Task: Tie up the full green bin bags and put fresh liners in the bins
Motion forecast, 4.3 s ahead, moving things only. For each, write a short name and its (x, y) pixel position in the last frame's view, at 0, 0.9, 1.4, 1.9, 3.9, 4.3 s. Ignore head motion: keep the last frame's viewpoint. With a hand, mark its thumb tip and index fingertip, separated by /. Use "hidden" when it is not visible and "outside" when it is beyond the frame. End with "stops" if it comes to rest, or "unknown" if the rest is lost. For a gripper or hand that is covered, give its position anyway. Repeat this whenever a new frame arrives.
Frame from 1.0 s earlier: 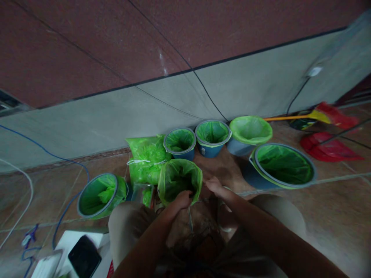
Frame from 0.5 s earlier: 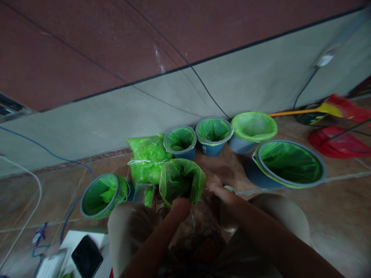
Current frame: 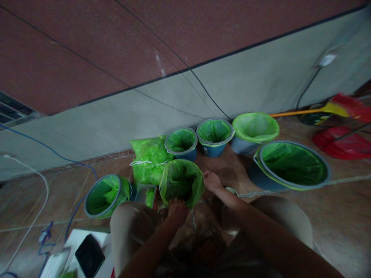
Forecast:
small bin with green liner: (181, 184) (184, 186) (181, 185) (185, 186) (187, 191) (188, 191)
left hand: (188, 208)/(184, 207) (164, 179)/(162, 179) unknown
right hand: (201, 177)/(202, 176) (202, 178)/(201, 180) (191, 170)/(192, 164) (171, 177)/(168, 170) (184, 164)/(185, 167) (188, 165)/(190, 166)

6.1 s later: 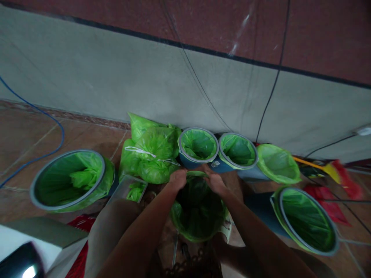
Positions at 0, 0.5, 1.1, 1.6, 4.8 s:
small bin with green liner: (198, 207) (196, 199) (198, 202) (198, 202) (196, 199)
left hand: (185, 176)/(187, 175) (188, 166)/(185, 159) (185, 173)/(185, 172) (179, 175)/(182, 172) unknown
right hand: (204, 178)/(203, 176) (217, 192)/(219, 193) (205, 172)/(202, 170) (209, 178)/(207, 175) (218, 188)/(220, 184)

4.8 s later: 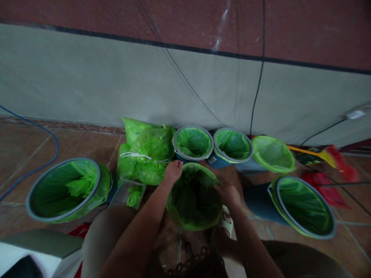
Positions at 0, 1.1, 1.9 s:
right hand: (216, 184)/(218, 180) (217, 177)/(217, 172) (252, 194)/(247, 191)

